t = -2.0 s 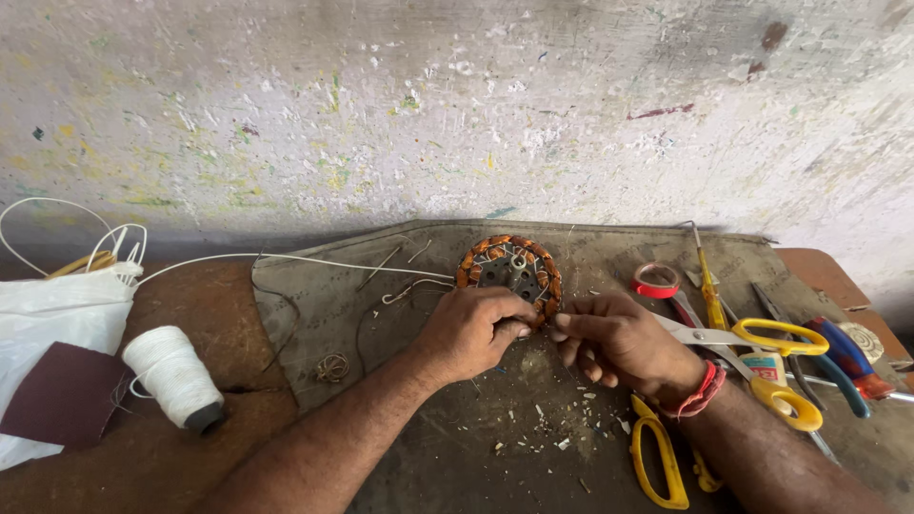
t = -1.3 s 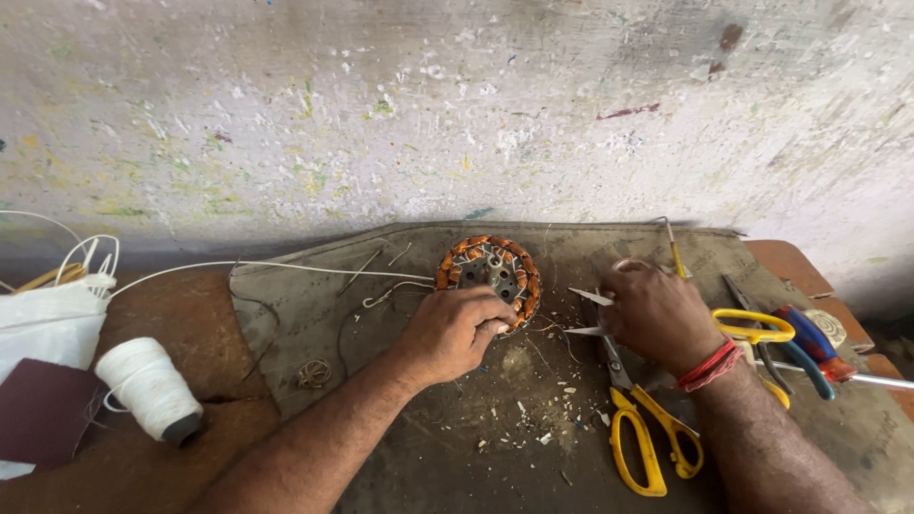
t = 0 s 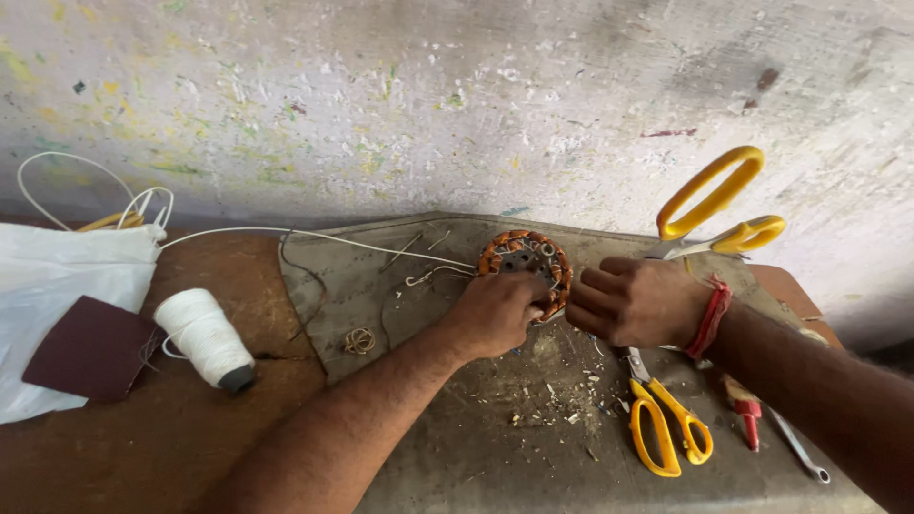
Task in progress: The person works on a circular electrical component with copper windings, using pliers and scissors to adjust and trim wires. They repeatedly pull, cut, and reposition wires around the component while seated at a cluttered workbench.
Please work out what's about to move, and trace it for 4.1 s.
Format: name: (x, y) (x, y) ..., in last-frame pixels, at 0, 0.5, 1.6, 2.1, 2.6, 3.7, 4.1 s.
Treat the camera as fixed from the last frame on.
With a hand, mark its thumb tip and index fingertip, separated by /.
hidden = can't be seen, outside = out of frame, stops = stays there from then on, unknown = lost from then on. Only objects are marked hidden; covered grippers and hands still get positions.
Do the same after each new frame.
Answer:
yellow-handled scissors with shiny blades: (665, 257) (647, 257) (678, 294) (665, 293) (684, 304) (674, 319) (717, 325)
left hand: (538, 315)/(548, 300) (535, 317)/(547, 303) (541, 325)/(546, 319) stops
right hand: (593, 312)/(591, 304) (577, 311)/(570, 306) (583, 322)/(598, 316) (564, 331)/(589, 322) (577, 353)/(596, 328) (568, 341)/(586, 316) (617, 325)/(639, 302)

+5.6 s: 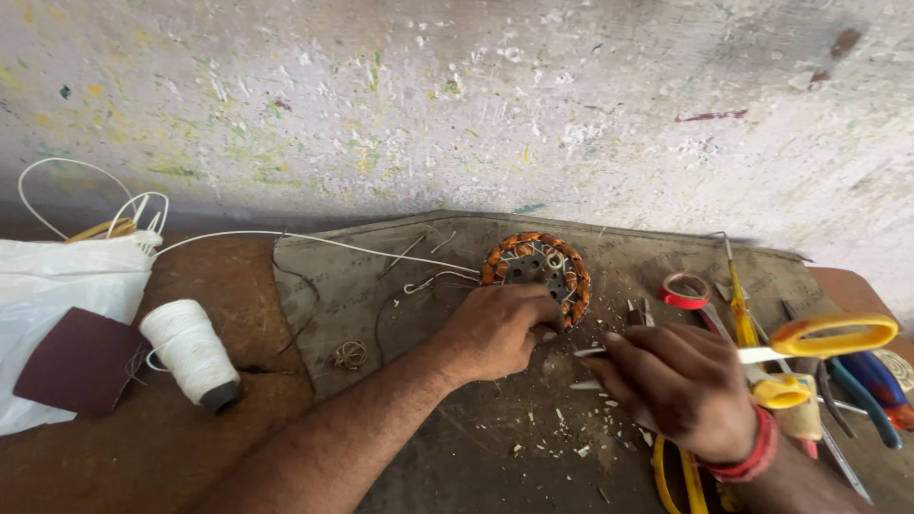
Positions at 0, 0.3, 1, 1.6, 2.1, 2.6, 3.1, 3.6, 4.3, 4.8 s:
yellow-handled scissors with shiny blades: (735, 360) (760, 352) (714, 355) (742, 354) (710, 351) (750, 364) (713, 357) (721, 352) (729, 346) (721, 342)
right hand: (596, 367)/(615, 349) (634, 331)/(647, 319) (572, 361)/(589, 351) (604, 341)/(619, 333) (574, 360)/(586, 350) (630, 393)/(653, 364) (575, 358)/(595, 347) (577, 367)/(588, 349) (585, 358)/(601, 347) (585, 369)/(596, 357)

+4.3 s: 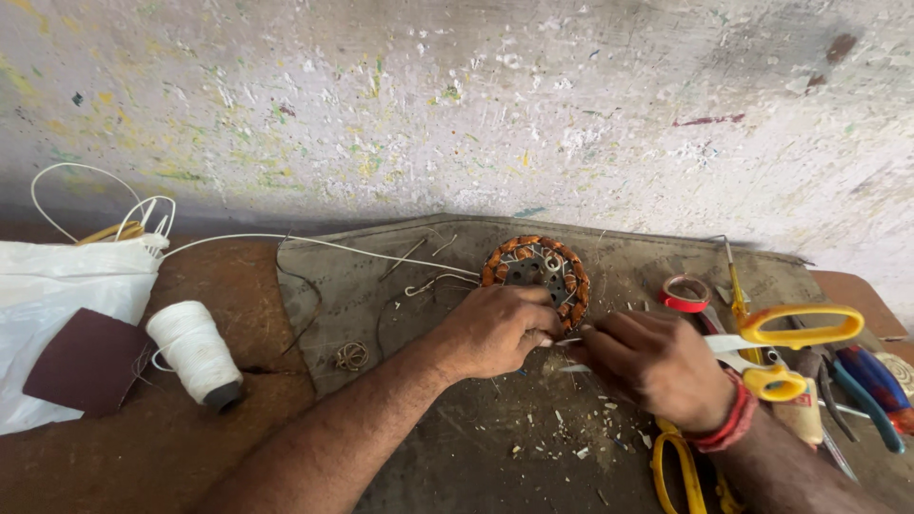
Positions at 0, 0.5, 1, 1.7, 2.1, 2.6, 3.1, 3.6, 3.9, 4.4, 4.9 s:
round motor stator with copper windings: (536, 286) (533, 285) (530, 287) (534, 287) (533, 289) (536, 289) (534, 287) (539, 291) (538, 291) (538, 291) (552, 296)
yellow-handled scissors with shiny blades: (718, 347) (711, 343) (803, 334) (741, 335) stops
left hand: (547, 346)/(549, 339) (537, 345)/(552, 342) (542, 350)/(549, 345) (544, 356)/(575, 319) (553, 352)/(594, 301) (557, 339)/(571, 266) (548, 353)/(588, 288) (560, 341)/(577, 277) (560, 355)/(596, 289) (572, 375)/(618, 331) (569, 314)/(581, 248)
right hand: (579, 360)/(594, 349) (578, 370)/(589, 358) (681, 300)/(694, 301) (617, 390)/(609, 369) (609, 366)/(602, 359) (612, 389)/(600, 379) (594, 351)/(601, 339) (597, 380)/(594, 370) (598, 360)/(599, 354) (600, 408)/(593, 413) (682, 278)/(682, 279)

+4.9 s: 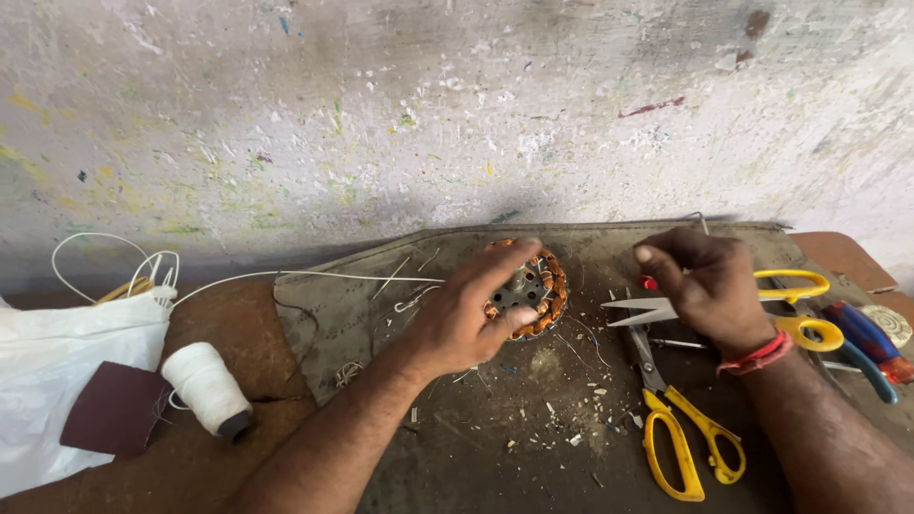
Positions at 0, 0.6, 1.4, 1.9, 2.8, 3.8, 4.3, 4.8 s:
round motor stator with copper windings: (518, 290) (507, 286) (511, 309) stops
left hand: (528, 306)/(528, 243) (505, 259)/(510, 245) (525, 281)/(513, 259) (523, 284)/(500, 269) (525, 273)/(510, 257) (517, 276)/(502, 254) stops
right hand: (641, 255)/(644, 256) (628, 269)/(632, 266) (642, 255)/(643, 250) (640, 257)/(644, 248) (639, 264)/(640, 257) (573, 354)/(567, 333) (599, 344)/(590, 335) (562, 379)/(575, 366)

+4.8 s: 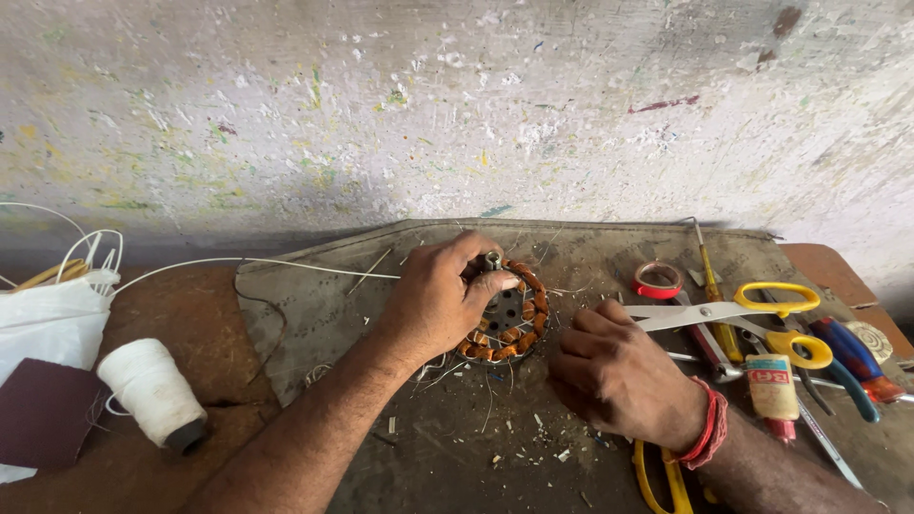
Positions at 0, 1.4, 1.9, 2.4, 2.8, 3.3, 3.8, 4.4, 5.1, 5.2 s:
round motor stator with copper windings: (497, 308) (495, 310) (492, 319) (483, 324) (491, 322) (491, 323) (491, 321) stops
left hand: (514, 280)/(494, 259) (512, 282)/(492, 268) (515, 299)/(493, 279) (511, 306)/(493, 285) (512, 306)/(494, 285) (511, 303)/(490, 282) (509, 302)/(486, 278) stops
right hand: (554, 393)/(569, 381) (612, 323)/(612, 317) (556, 377)/(574, 357) (550, 360)/(564, 357) (566, 371)/(577, 368) (598, 360)/(609, 356) (575, 350)/(583, 329) (588, 333)/(588, 328) (574, 348)/(582, 329) (574, 346)/(584, 331)

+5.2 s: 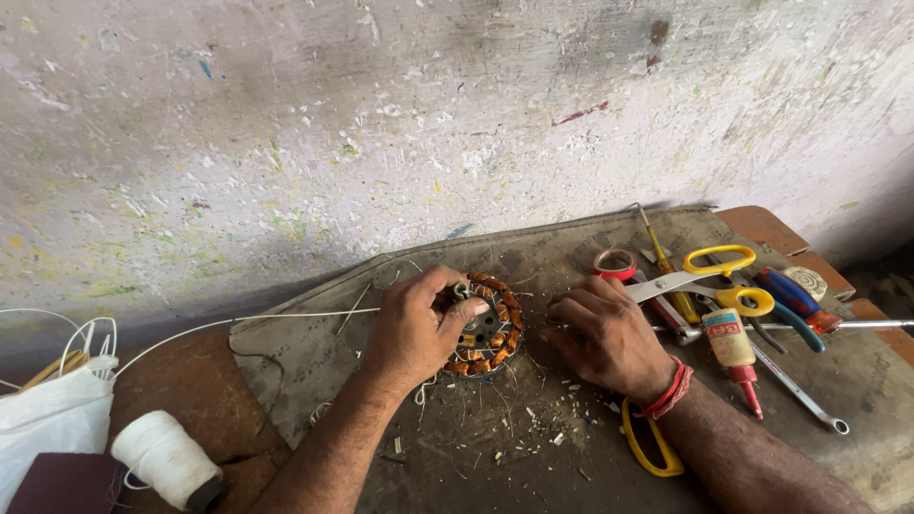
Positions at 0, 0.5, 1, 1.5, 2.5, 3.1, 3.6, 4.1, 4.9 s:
right hand: (548, 335)/(553, 320) (557, 332)/(549, 322) (552, 344)/(537, 330) (558, 330)/(542, 317) (552, 334)/(549, 320) (557, 348)/(530, 313) (542, 317)/(541, 304) (558, 357)/(547, 315) (592, 368)/(602, 335)

